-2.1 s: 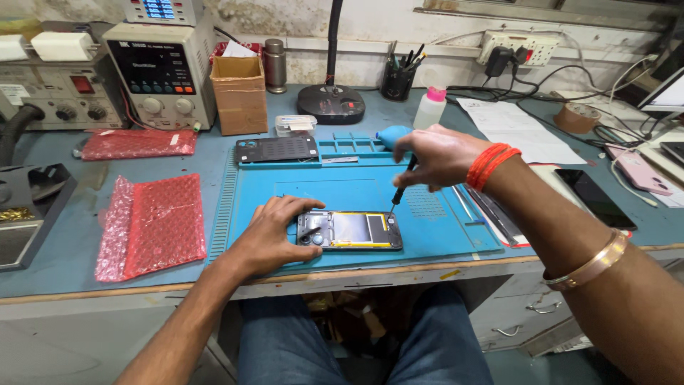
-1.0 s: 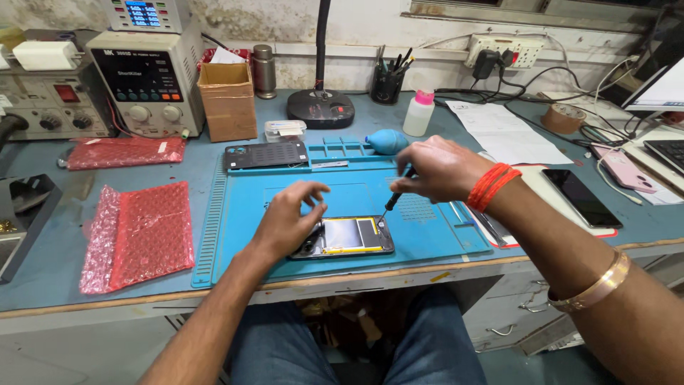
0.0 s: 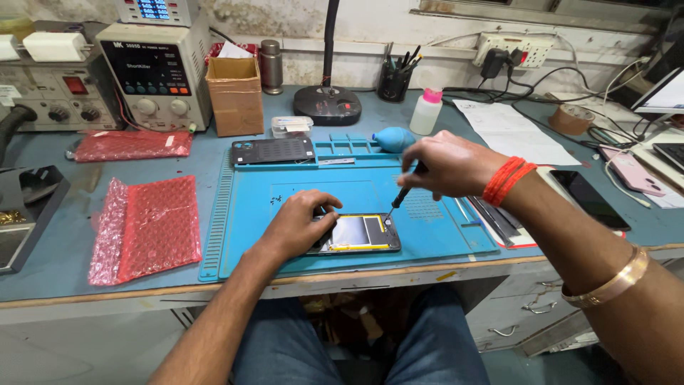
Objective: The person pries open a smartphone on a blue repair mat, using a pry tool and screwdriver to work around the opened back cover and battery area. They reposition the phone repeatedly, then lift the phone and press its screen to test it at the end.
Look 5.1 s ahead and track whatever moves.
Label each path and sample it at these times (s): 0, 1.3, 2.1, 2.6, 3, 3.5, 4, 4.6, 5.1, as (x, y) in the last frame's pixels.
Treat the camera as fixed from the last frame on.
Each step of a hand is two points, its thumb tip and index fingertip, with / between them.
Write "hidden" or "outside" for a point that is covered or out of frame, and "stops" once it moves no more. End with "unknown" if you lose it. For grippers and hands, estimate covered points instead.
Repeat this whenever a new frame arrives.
black precision screwdriver: (404, 190) (421, 184) (418, 199) (415, 200) (417, 201) (419, 204) (417, 203) stops
left hand: (335, 216)/(338, 207) (382, 228)/(373, 221) (337, 193)/(329, 191) (278, 190)/(276, 188) (378, 226)/(384, 221) (386, 225)/(384, 219) (390, 233)/(383, 220) (390, 218)/(381, 212) (277, 196)/(272, 191)
right hand: (404, 183)/(416, 184) (432, 183)/(430, 179) (427, 200)/(427, 197) stops

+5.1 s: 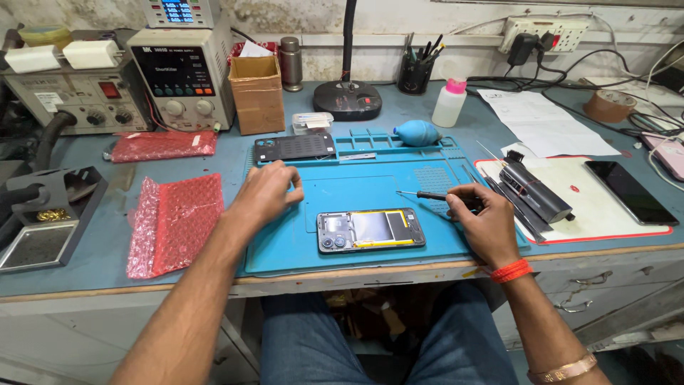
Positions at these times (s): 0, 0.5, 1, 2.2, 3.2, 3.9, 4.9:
black precision screwdriver: (437, 197) (437, 197) (440, 198) (454, 175) (427, 179) (413, 181) (418, 183)
left hand: (299, 193)/(294, 188) (314, 180)/(307, 178) (305, 195)/(295, 165) (353, 257)/(351, 195) (328, 262)/(332, 184) (324, 257)/(331, 185) (326, 252)/(328, 193)
right hand: (450, 198)/(450, 195) (450, 198)/(450, 195) (452, 198)/(451, 195) (461, 163)/(472, 136) (424, 167)/(447, 171) (413, 171)/(417, 167) (413, 169)/(433, 172)

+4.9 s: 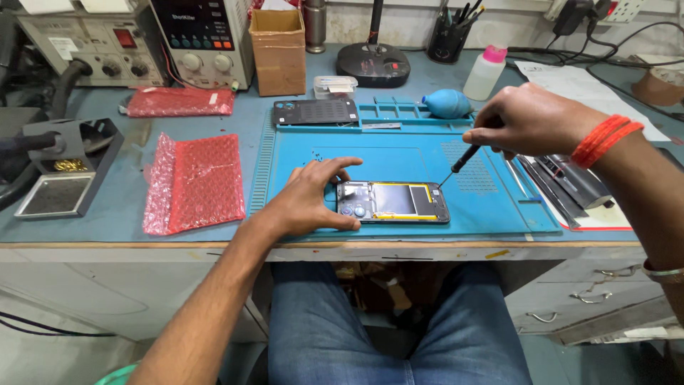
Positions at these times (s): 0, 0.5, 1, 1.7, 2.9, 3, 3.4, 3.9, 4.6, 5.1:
black precision screwdriver: (466, 157) (479, 158) (477, 155) (476, 151) (478, 152) (478, 154) (480, 145) (480, 152) (485, 143) (488, 136)
left hand: (355, 229)/(360, 163) (370, 234)/(372, 168) (371, 229)/(374, 165) (368, 228)/(371, 164) (367, 232)/(368, 167) (369, 231)/(368, 170) (424, 177)/(423, 163) (423, 180)/(436, 171) (441, 189)/(442, 182) (439, 183)/(443, 180)
right hand: (463, 140)/(484, 145) (482, 144)/(497, 147) (484, 145)/(489, 139) (480, 152)/(474, 140) (474, 152)/(472, 143) (475, 143)/(492, 148) (479, 149)/(465, 135) (480, 147)/(485, 145) (508, 138)/(501, 131) (504, 134)/(501, 129)

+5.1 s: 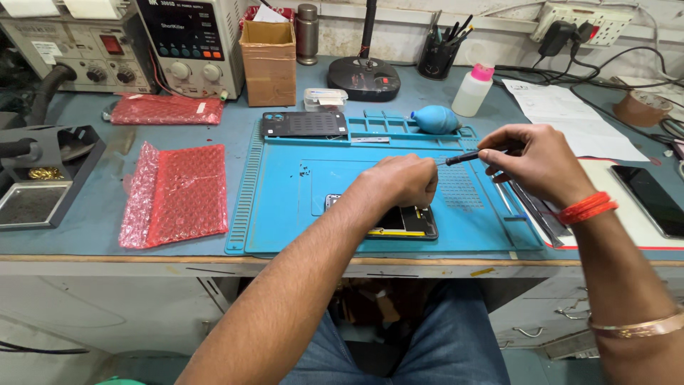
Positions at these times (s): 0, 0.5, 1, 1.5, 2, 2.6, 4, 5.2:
black precision screwdriver: (468, 156) (466, 161) (458, 166) (461, 169) (460, 173) (468, 182) stops
left hand: (421, 200)/(425, 198) (424, 211)/(423, 194) (424, 205)/(422, 198) (425, 204)/(431, 192) (428, 200)/(429, 195) (427, 202)/(429, 198) (429, 199)/(431, 196) (317, 155)/(316, 148)
right hand: (483, 154)/(481, 149) (480, 160)/(479, 157) (472, 166)/(470, 160) (469, 169)/(469, 164) (469, 173)/(468, 169) (476, 181)/(475, 178) stops

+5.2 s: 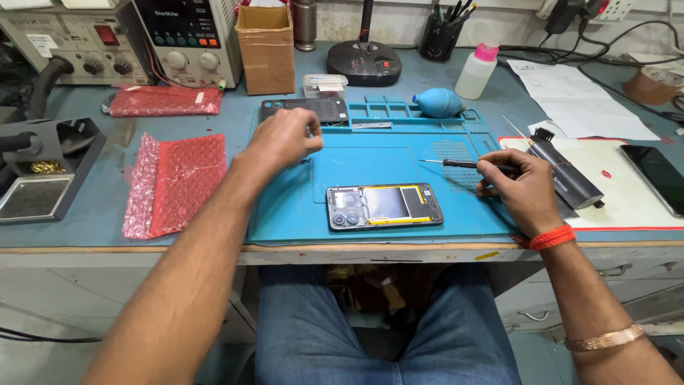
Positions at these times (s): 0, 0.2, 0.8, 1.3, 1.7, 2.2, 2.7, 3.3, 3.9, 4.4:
black precision screwdriver: (466, 164) (464, 164) (465, 166) (494, 159) (471, 150) (457, 158) (457, 156) (438, 160) (446, 156) (442, 161)
left hand: (315, 143)/(314, 136) (296, 139)/(304, 134) (289, 155)/(290, 139) (325, 158)/(317, 141) (347, 234)/(351, 177) (348, 233)/(353, 177) stops
right hand: (482, 166)/(480, 163) (479, 165)/(478, 163) (481, 168)/(479, 166) (511, 147)/(510, 144) (477, 141)/(494, 99) (455, 156)/(465, 112) (454, 154)/(463, 109) (432, 165)/(435, 121) (442, 153)/(442, 107) (446, 161)/(434, 118)

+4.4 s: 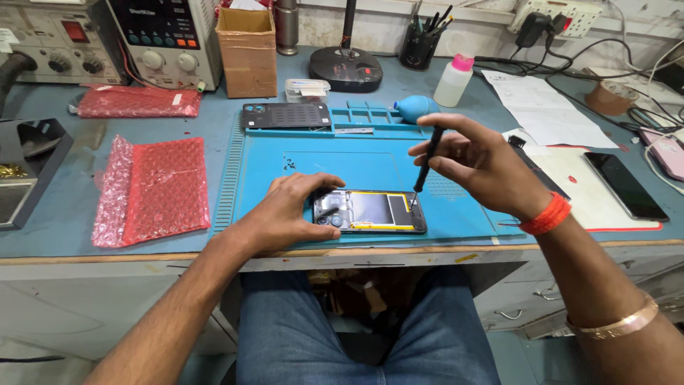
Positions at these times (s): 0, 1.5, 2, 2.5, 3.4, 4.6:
black precision screwdriver: (425, 167) (437, 167) stops
right hand: (430, 166)/(418, 125) (431, 169)/(439, 118) (445, 177)/(451, 122) (442, 176)/(443, 122) (435, 174)/(433, 126) (441, 183)/(433, 124)

